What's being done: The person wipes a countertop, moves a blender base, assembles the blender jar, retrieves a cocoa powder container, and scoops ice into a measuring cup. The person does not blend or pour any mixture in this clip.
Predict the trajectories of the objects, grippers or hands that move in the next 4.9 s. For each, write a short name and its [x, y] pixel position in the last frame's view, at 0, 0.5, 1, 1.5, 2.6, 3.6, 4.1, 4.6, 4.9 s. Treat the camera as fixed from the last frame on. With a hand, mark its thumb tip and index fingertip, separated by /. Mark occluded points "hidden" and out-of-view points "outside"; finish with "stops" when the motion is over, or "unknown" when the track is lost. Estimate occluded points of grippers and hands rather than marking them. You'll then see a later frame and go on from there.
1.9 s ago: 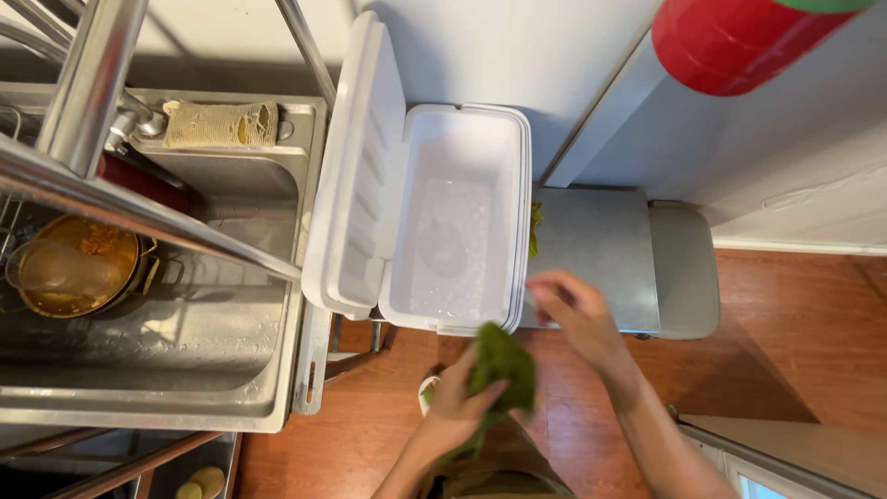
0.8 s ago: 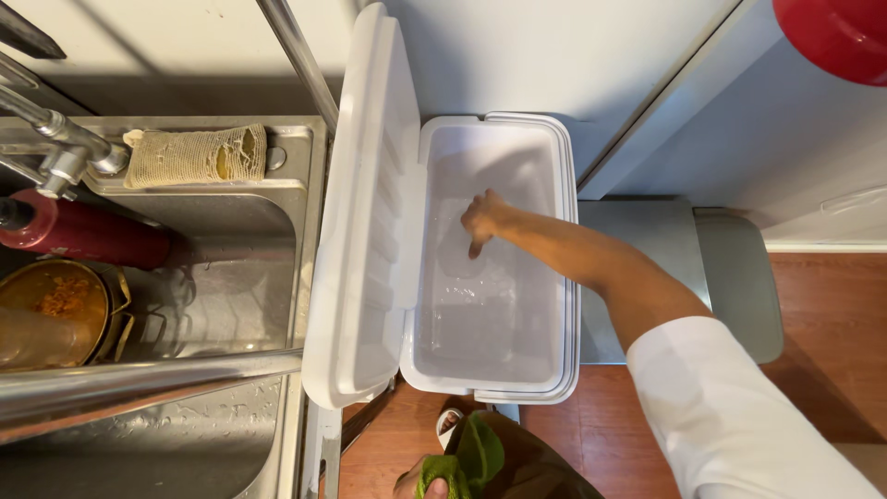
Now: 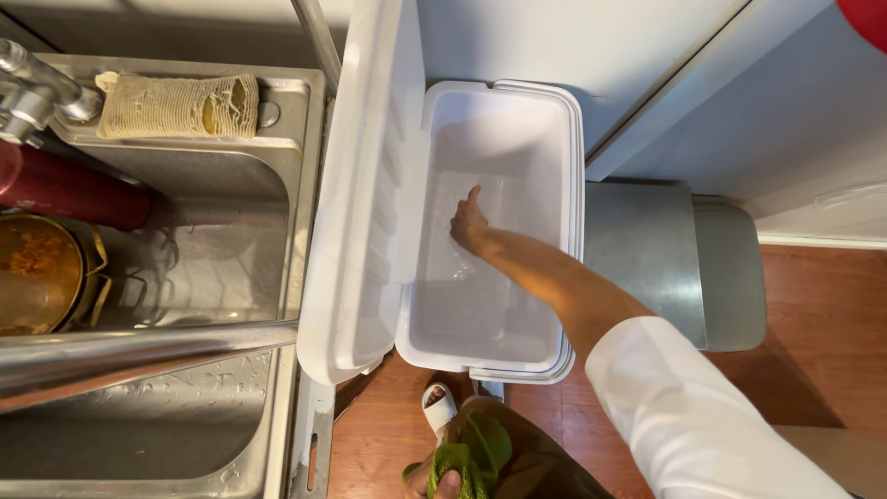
green cloth: [468, 455] [476, 454] [480, 445] [482, 454] [500, 449] [511, 392] [507, 379] [516, 386] [516, 393]
clear plastic measuring cup: [468, 222] [506, 273] [481, 285] [486, 229] [469, 223] [469, 255] [474, 228] [496, 259] [484, 283]
left hand: [451, 471]/[464, 457] [455, 463]/[471, 456] [460, 453]/[478, 440] [462, 464]/[479, 449] [476, 449]/[490, 435] [487, 359]/[495, 347] [491, 356]/[489, 341] [501, 364]/[492, 350] [498, 368]/[502, 352]
right hand: [483, 240]/[478, 231] [471, 288]/[470, 282] [483, 282]/[481, 273] [504, 236]/[499, 209] [474, 254]/[446, 245] [494, 246]/[470, 238] [478, 214]/[464, 212] [463, 294]/[463, 288] [453, 308]/[455, 303]

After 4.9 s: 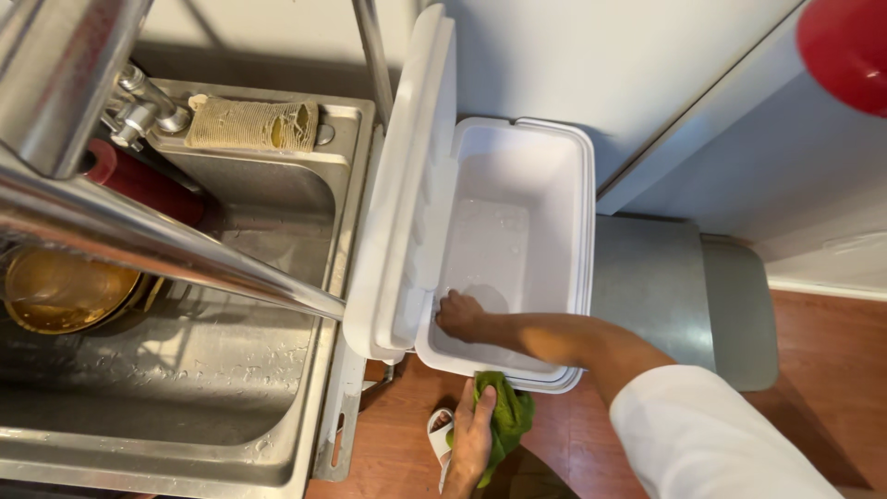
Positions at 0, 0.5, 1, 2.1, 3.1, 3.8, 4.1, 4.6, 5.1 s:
green cloth: [503, 416] [495, 421] [450, 423] [412, 384] [437, 448] [460, 378] [477, 318] [459, 173] [463, 204]
white cooler lid: [402, 191] [402, 191] [402, 191] [424, 258] [547, 336] stops
clear plastic measuring cup: [484, 304] [468, 308] [484, 288] [527, 298] [601, 362] [530, 260] [539, 226] [579, 227] [567, 238]
left hand: [488, 389]/[493, 374] [478, 389]/[493, 384] [422, 395]/[432, 379] [399, 365]/[381, 363] [422, 406]/[409, 407] [428, 342]/[443, 348] [468, 309]/[474, 308] [379, 139]/[376, 111] [480, 293]/[478, 260]
right hand: [451, 324]/[453, 320] [483, 293]/[475, 281] [515, 285]/[513, 265] [571, 303]/[562, 279] [650, 351]/[627, 330] [573, 258]/[570, 237] [579, 228]/[581, 208] [628, 229]/[630, 211] [614, 239]/[614, 223]

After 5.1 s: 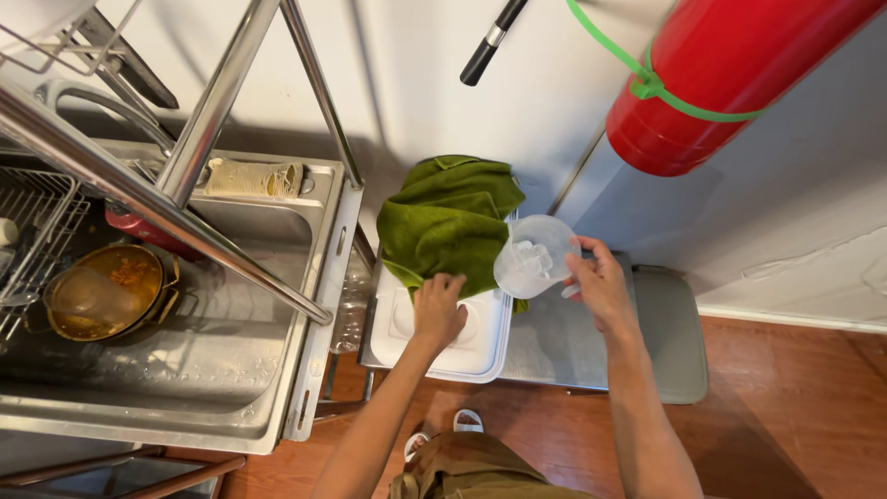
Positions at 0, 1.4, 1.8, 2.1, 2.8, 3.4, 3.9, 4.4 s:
green cloth: [446, 225] [407, 321] [407, 321] [407, 321] hidden hidden hidden hidden
clear plastic measuring cup: [534, 256] [288, 494] outside outside outside outside outside outside
left hand: [457, 304]/[455, 274] outside outside outside outside outside outside outside
right hand: [569, 258]/[571, 244] [288, 492]/[265, 471] outside outside outside outside unknown

